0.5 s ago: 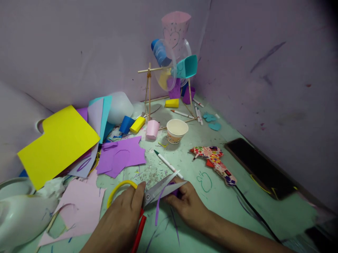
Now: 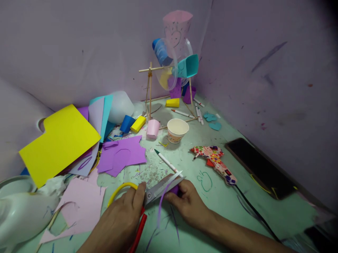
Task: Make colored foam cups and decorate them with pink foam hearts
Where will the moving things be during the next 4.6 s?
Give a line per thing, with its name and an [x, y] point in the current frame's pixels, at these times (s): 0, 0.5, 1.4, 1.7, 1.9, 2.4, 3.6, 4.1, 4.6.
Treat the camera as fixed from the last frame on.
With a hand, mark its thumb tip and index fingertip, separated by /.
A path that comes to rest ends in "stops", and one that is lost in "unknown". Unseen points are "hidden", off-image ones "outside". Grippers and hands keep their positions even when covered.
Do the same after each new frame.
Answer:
scissors with red and yellow handles: [146, 197] [116, 180] [108, 179] stops
purple foam cup: [173, 190] [165, 183] [150, 193] [153, 194] [154, 193] [157, 193] [156, 195] [152, 203] [150, 198]
left hand: [127, 204]/[144, 185] [114, 188]/[119, 177] [165, 201]/[149, 172] [160, 197]/[157, 182] [154, 197]/[157, 185] [151, 196]/[157, 188] [149, 201]/[158, 197] [141, 211]/[153, 204] [141, 204]/[150, 198]
right hand: [163, 194]/[158, 194] [162, 190]/[159, 182] [159, 210]/[152, 177] [154, 204]/[153, 187] [156, 202]/[156, 187] [160, 195]/[160, 189] [166, 198]/[160, 192] [170, 215]/[158, 215] [164, 207]/[156, 193]

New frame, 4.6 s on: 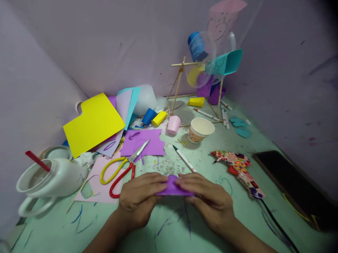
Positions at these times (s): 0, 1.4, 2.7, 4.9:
purple foam cup: [173, 187] [173, 186] [154, 177] [191, 236]
small pink foam cup: [173, 125] [173, 125] [181, 155] [251, 228]
left hand: [163, 190]/[173, 186] [176, 194]/[172, 176] [159, 184]/[153, 168] [204, 238]/[186, 214]
right hand: [185, 199]/[180, 183] [172, 206]/[171, 173] [175, 166]/[176, 142] [239, 240]/[239, 221]

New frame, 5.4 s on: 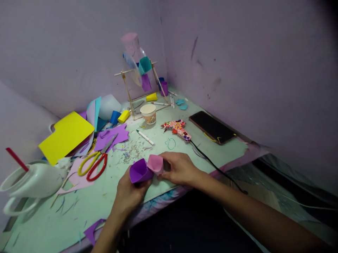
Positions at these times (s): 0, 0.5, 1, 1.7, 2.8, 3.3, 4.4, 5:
purple foam cup: [140, 171] [138, 170] [139, 170] [139, 172] [140, 171] [141, 170] [135, 170] [103, 153]
small pink foam cup: [155, 164] [152, 163] [153, 163] [154, 163] [156, 163] [156, 161] [165, 158] [153, 159]
left hand: [149, 175]/[144, 167] [149, 175]/[142, 170] [149, 177]/[142, 167] [150, 176]/[143, 168] [148, 179]/[138, 160] [148, 177]/[142, 164] [141, 176]/[136, 169] [110, 156]/[103, 156]
right hand: [158, 174]/[157, 162] [156, 174]/[156, 161] [157, 171]/[156, 161] [161, 167]/[157, 162] [163, 179]/[154, 151] [158, 175]/[152, 154] [159, 167]/[160, 158] [151, 165]/[145, 153]

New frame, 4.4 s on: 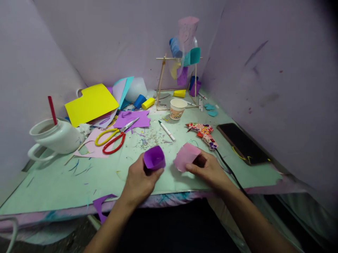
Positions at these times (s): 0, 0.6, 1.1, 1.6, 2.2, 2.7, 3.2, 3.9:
purple foam cup: [154, 159] [125, 132] [126, 126] [130, 130] [144, 131] [147, 135] [148, 133] [154, 129]
small pink foam cup: [186, 157] [176, 155] [159, 119] [148, 112] [138, 106] stops
left hand: [160, 167]/[155, 158] [131, 137]/[123, 135] [135, 132]/[129, 130] [136, 136]/[133, 132] [145, 136]/[146, 131] [141, 135]/[145, 134] [140, 137]/[145, 133] [110, 143]/[113, 136]
right hand: [183, 165]/[183, 156] [182, 160]/[172, 146] [161, 125]/[157, 120] unknown

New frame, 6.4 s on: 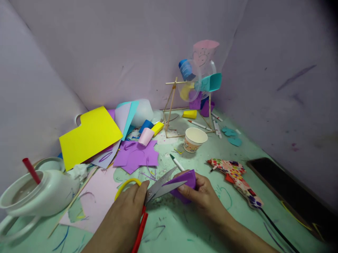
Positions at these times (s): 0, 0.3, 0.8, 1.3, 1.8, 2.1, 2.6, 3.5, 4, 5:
scissors with red and yellow handles: hidden [147, 196] [147, 197] [149, 197] [149, 198] [151, 199] [151, 200] [151, 200] [154, 199] [133, 185]
purple foam cup: [183, 186] [183, 185] [185, 185] [183, 187] [182, 187] [182, 191] [183, 190] [182, 191] [181, 192] [174, 190]
right hand: [177, 186]/[174, 183] [177, 187]/[174, 183] [177, 186]/[175, 183] [172, 192]/[171, 190] [173, 194]/[172, 193] [175, 196]/[173, 196] [174, 196]/[171, 195] [172, 195]/[169, 192] [174, 199]/[166, 199] [169, 194]/[167, 190]

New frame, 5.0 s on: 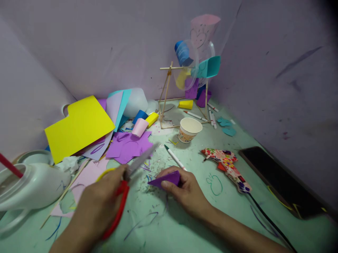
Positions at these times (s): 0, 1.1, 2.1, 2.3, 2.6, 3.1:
scissors with red and yellow handles: [125, 176] [101, 174] stops
purple foam cup: [166, 180] [161, 194] [160, 187] [160, 185] [160, 190] [166, 175]
left hand: [120, 183]/[128, 169] [156, 207]/[158, 208] [154, 189]/[161, 182] [150, 191]/[160, 186] [145, 197]/[162, 194] [157, 190]/[154, 168]
right hand: [161, 184]/[159, 180] [157, 218]/[150, 173] [161, 190]/[161, 183] [166, 188]/[162, 190] [167, 195]/[159, 201] [177, 181]/[167, 184]

